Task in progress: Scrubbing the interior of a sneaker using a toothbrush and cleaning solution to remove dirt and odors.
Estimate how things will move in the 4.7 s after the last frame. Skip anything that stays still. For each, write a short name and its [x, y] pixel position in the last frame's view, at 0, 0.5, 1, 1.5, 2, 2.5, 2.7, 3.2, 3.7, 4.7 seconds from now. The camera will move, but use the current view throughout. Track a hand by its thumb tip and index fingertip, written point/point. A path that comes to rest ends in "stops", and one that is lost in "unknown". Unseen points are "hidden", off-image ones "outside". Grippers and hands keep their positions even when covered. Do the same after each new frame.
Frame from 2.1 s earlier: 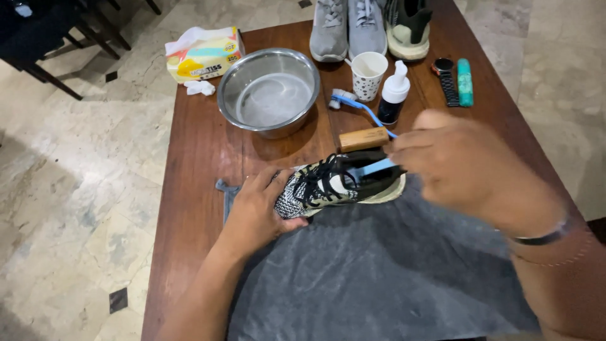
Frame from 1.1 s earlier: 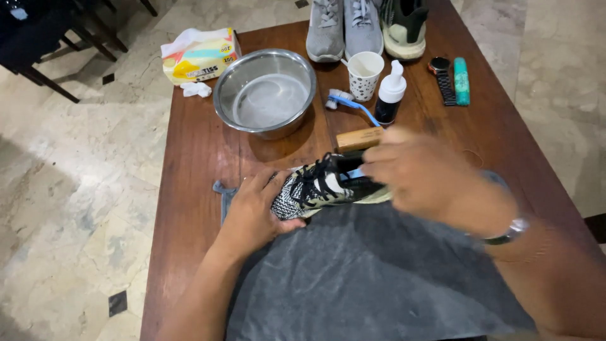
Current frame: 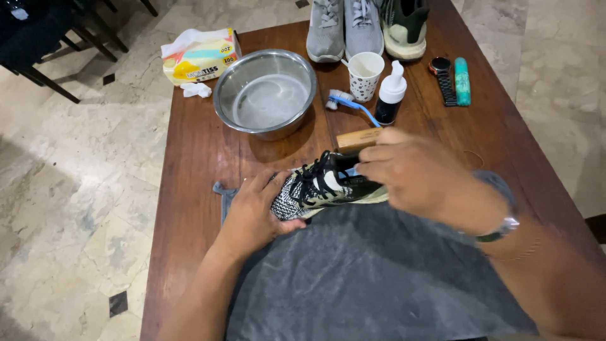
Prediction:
light blue cleaning brush: [351, 172] [378, 166] [354, 168] [365, 169] [363, 170] [349, 176] [359, 175] [343, 177] [368, 170] [364, 172]
right hand: [390, 175]/[367, 177] [419, 173]/[384, 167] [397, 176]/[375, 175] [411, 170]/[383, 176] [400, 171]/[377, 183] [390, 181]/[366, 186] [399, 180]/[374, 184] [387, 179]/[373, 186] [407, 176]/[384, 178] [404, 175]/[383, 180]

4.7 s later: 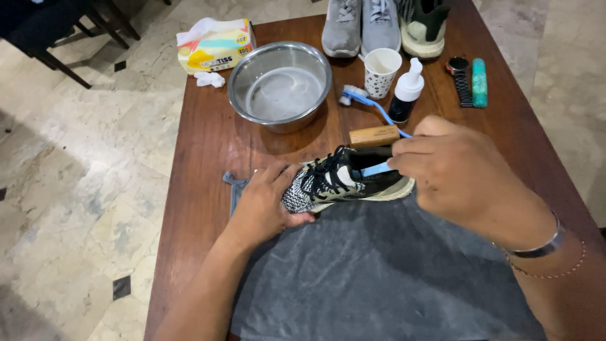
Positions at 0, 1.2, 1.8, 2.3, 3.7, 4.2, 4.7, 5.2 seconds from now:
light blue cleaning brush: [379, 169] hidden [372, 168] [355, 172] [363, 163] [363, 164] [373, 164] [383, 165]
right hand: [419, 173]/[397, 178] [395, 183]/[374, 181] [406, 172]/[381, 172] [397, 170]/[373, 177] [378, 171]/[356, 172] [380, 164]/[352, 171] [395, 156]/[362, 165] [425, 169]/[396, 173]

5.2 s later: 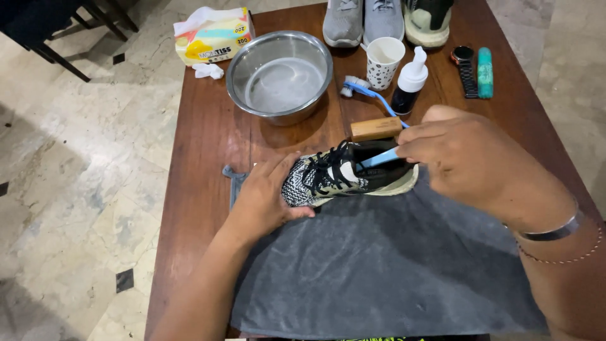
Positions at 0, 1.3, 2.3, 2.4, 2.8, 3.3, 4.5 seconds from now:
light blue cleaning brush: [383, 157] [369, 154] [400, 143] [404, 142] [384, 144] [376, 148] [392, 142]
right hand: [426, 162]/[396, 166] [371, 161]/[368, 148] [388, 155]/[419, 132] [393, 151]/[428, 131] [374, 152]/[406, 141] [373, 154]/[395, 147] [396, 138]/[414, 140]

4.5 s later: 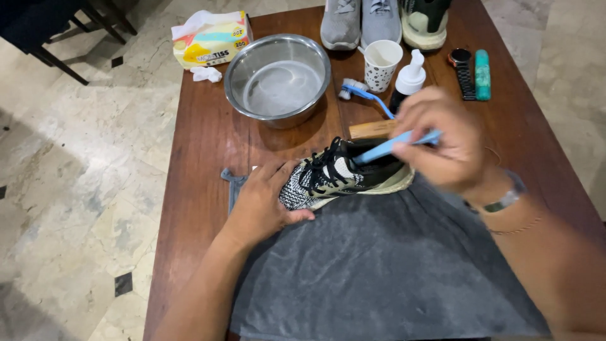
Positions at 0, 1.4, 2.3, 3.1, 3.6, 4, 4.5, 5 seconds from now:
light blue cleaning brush: [390, 146] [384, 153] [376, 149] [378, 144] [372, 151] [383, 145] [385, 146] [376, 153]
right hand: [394, 142]/[412, 144] [383, 151]/[402, 154] [380, 146]/[396, 149] [378, 144]/[396, 142] [370, 148]/[392, 150] [383, 140]/[404, 141] [385, 137]/[402, 145] [379, 147]/[393, 152]

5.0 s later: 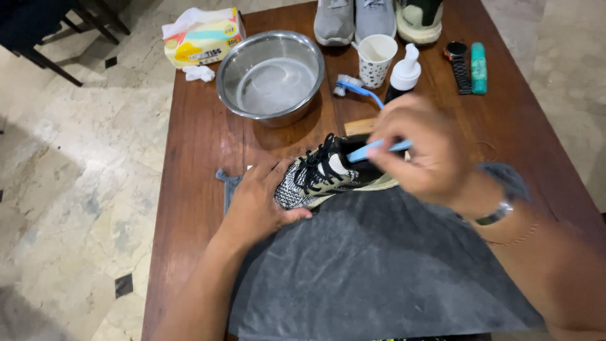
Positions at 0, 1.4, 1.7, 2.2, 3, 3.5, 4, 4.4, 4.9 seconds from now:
light blue cleaning brush: [370, 150] [385, 142] [381, 138] [381, 138] [369, 144] [399, 134] [369, 142] [374, 139] [383, 139]
right hand: [373, 143]/[387, 148] [382, 135]/[400, 141] [384, 136]/[401, 136] [380, 128]/[398, 131] [372, 141]/[385, 136] [390, 126]/[406, 126] [371, 135]/[388, 136] [376, 131]/[392, 133] [381, 126]/[397, 131]

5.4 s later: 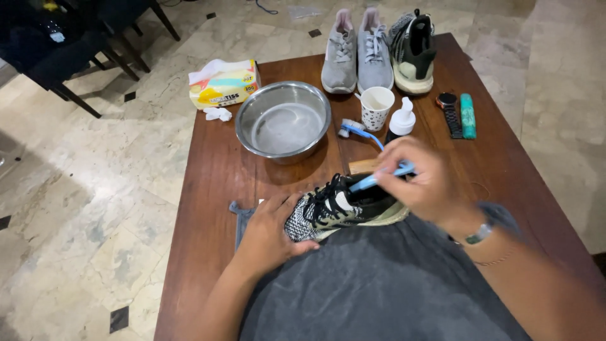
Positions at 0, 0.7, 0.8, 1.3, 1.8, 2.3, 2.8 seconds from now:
light blue cleaning brush: [374, 179] [387, 178] [394, 176] [378, 181] [395, 175] [390, 179] [381, 178]
right hand: [380, 171]/[395, 175] [388, 164]/[407, 169] [392, 163]/[408, 169] [381, 171]/[392, 172] [393, 159]/[409, 165] [392, 162]/[409, 170] [385, 163]/[400, 167]

